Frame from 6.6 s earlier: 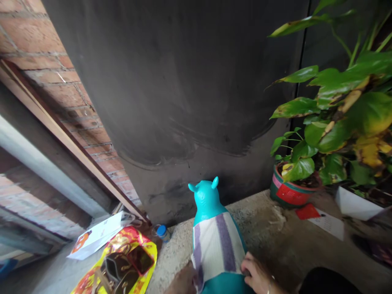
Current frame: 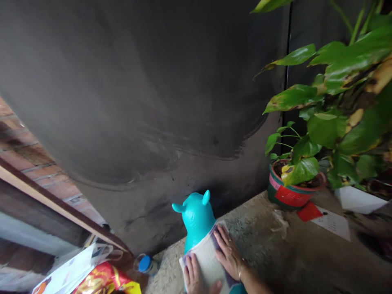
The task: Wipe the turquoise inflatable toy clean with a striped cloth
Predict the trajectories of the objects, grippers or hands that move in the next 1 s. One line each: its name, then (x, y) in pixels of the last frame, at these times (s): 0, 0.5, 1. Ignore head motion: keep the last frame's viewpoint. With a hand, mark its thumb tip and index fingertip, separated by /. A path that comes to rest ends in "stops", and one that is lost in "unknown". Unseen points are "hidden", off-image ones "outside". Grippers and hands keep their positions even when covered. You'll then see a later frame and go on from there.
purple and white striped cloth: (208, 259) (214, 272) (222, 287)
left hand: (215, 281)/(190, 258) outside/(200, 264) outside/(210, 273)
right hand: (216, 252)/(214, 232) (230, 279)/(230, 258) (236, 264)/(236, 249)

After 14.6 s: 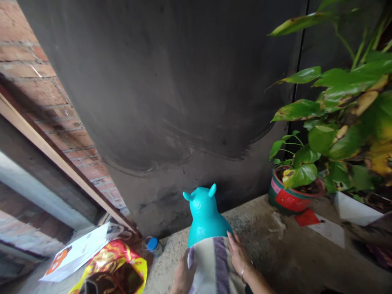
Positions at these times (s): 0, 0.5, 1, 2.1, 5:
purple and white striped cloth: (211, 263) (217, 280) (217, 286) (213, 268) (210, 260)
right hand: (234, 246)/(228, 235) (229, 264)/(227, 273) (240, 262)/(239, 270) (226, 250)/(225, 233) (214, 275)/(211, 254)

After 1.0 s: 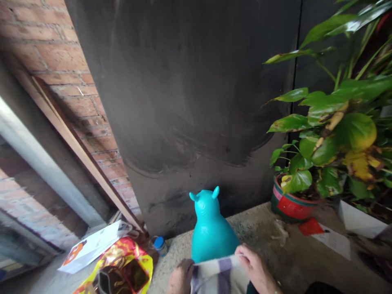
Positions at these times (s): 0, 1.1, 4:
purple and white striped cloth: (219, 276) (215, 264) (213, 258)
left hand: (190, 263)/(195, 267) (205, 279)/(201, 255) (214, 288)/(203, 257)
right hand: (239, 254)/(238, 262) (227, 248)/(227, 232) (216, 271)/(213, 252)

